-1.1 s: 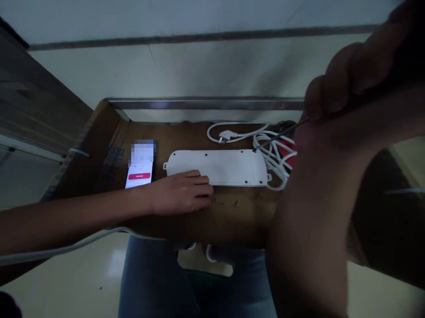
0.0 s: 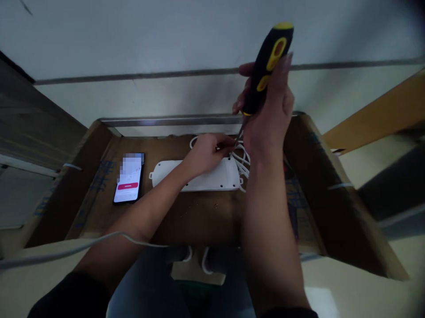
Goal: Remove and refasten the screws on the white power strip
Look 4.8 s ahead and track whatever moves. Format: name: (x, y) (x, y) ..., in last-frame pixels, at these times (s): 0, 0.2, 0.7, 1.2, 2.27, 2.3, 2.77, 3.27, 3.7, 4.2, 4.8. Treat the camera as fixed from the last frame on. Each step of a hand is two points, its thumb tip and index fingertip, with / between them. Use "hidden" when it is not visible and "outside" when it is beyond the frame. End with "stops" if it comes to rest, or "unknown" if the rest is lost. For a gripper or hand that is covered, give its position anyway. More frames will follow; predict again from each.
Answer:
black and yellow screwdriver: (264, 75) (273, 70) (257, 73) (299, 78) (282, 75) (277, 74) (261, 74) (267, 78) (265, 78) (257, 82) (259, 78)
left hand: (233, 149)/(239, 147) (237, 152)/(235, 150) (240, 179)/(233, 161) (239, 177)/(234, 161) (232, 158)/(235, 160) (232, 157)/(234, 160) (234, 164)/(233, 160) (241, 178)/(234, 162) stops
right hand: (285, 50)/(251, 75) (250, 65)/(267, 77) (250, 50)/(236, 92) (294, 61)/(268, 92) (265, 71)/(272, 91) (264, 71)/(266, 90) (258, 69)/(262, 87) (279, 72)/(247, 99) (282, 66)/(243, 99) (265, 68)/(237, 101) (264, 72)/(236, 102)

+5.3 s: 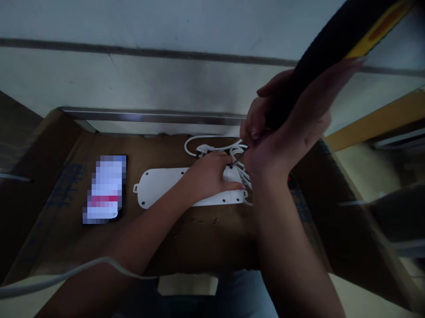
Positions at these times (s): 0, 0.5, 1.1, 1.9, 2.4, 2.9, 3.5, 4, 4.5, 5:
black and yellow screwdriver: (315, 66) (318, 69) (316, 70) (267, 74) (290, 83) (290, 86) (347, 64) hidden (334, 160) outside
left hand: (243, 187)/(237, 169) (243, 189)/(236, 171) (243, 182)/(237, 168) (242, 178)/(238, 167) unknown
right hand: (352, 51)/(259, 100) (368, 44)/(269, 97) (363, 50)/(274, 97) (279, 72)/(275, 65) (324, 54)/(300, 54) unknown

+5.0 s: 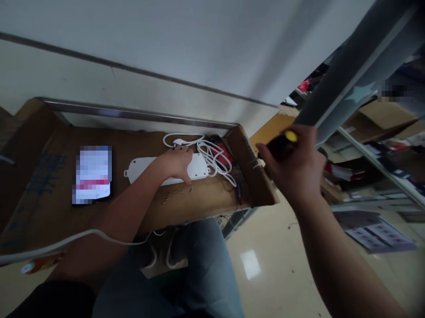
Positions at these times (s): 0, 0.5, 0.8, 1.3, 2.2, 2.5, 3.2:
black and yellow screwdriver: (278, 148) (239, 228) (230, 210) (227, 202) stops
white power strip back cover: (168, 169) (168, 169) (168, 169) (168, 169) (178, 172) stops
left hand: (186, 184)/(191, 158) (186, 184)/(189, 158) (186, 184)/(189, 159) (188, 186)/(191, 160) (162, 191)/(162, 170) (162, 190)/(163, 171) (169, 190)/(172, 161)
right hand: (257, 150)/(276, 136) (236, 240)/(242, 228) (226, 218)/(232, 206) (223, 207)/(227, 192) (203, 184)/(191, 151) (204, 183)/(193, 152) (206, 181)/(193, 156)

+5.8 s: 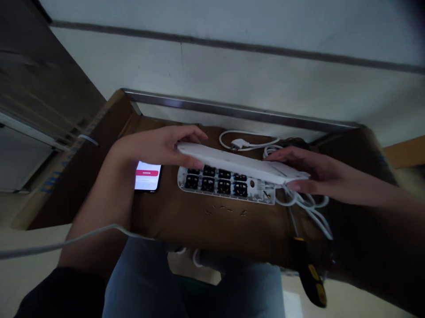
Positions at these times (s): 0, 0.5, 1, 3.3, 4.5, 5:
black and yellow screwdriver: (303, 256) (303, 256) (303, 256) hidden (312, 144) (314, 140)
white power strip back cover: (240, 163) (235, 146) (225, 145) (223, 146) (228, 146) (228, 147)
left hand: (205, 166)/(208, 142) (207, 124)/(204, 142) (207, 125)/(200, 141) (199, 120)/(204, 132) stops
right hand: (282, 184)/(269, 161) (282, 136)/(278, 162) (263, 136)/(261, 152) unknown

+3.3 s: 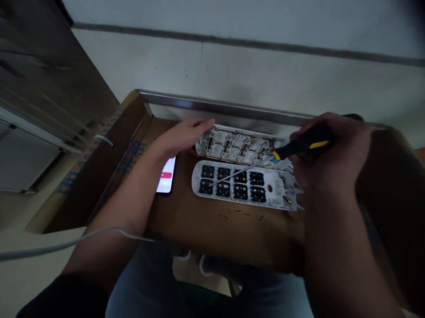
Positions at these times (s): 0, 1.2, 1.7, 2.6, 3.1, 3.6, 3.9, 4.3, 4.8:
black and yellow screwdriver: hidden (340, 145) (343, 142) (365, 140) (378, 139) (331, 132) (312, 125) (309, 126) (366, 148)
white power strip back cover: (239, 147) (245, 148) (245, 148) (245, 146) (244, 146) (244, 147) (245, 146) (246, 148) (248, 148)

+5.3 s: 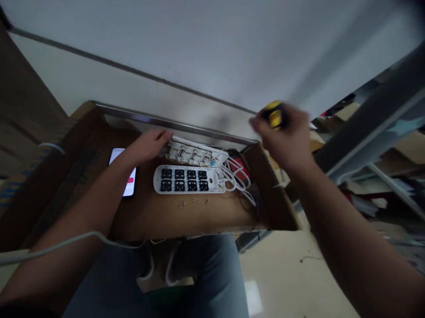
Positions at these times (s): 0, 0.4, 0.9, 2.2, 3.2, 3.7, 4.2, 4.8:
black and yellow screwdriver: (272, 117) (237, 156) (234, 144) (224, 162) (229, 171) (229, 169) (229, 168) (227, 164)
white power strip back cover: (193, 154) (194, 153) (199, 148) (192, 166) (196, 179) (198, 180) (198, 179) (194, 180)
left hand: (175, 134)/(172, 144) (176, 134)/(171, 145) (177, 130)/(171, 141) (176, 181)/(185, 148) (171, 189)/(184, 166) (173, 193)/(183, 172) (174, 191)/(183, 174) (168, 190)/(178, 172)
right hand: (249, 119)/(259, 122) (226, 160)/(227, 156) (222, 151)/(225, 154) (220, 183)/(211, 155) (227, 189)/(214, 164) (225, 186)/(214, 161) (224, 183)/(216, 165) (220, 172)/(224, 170)

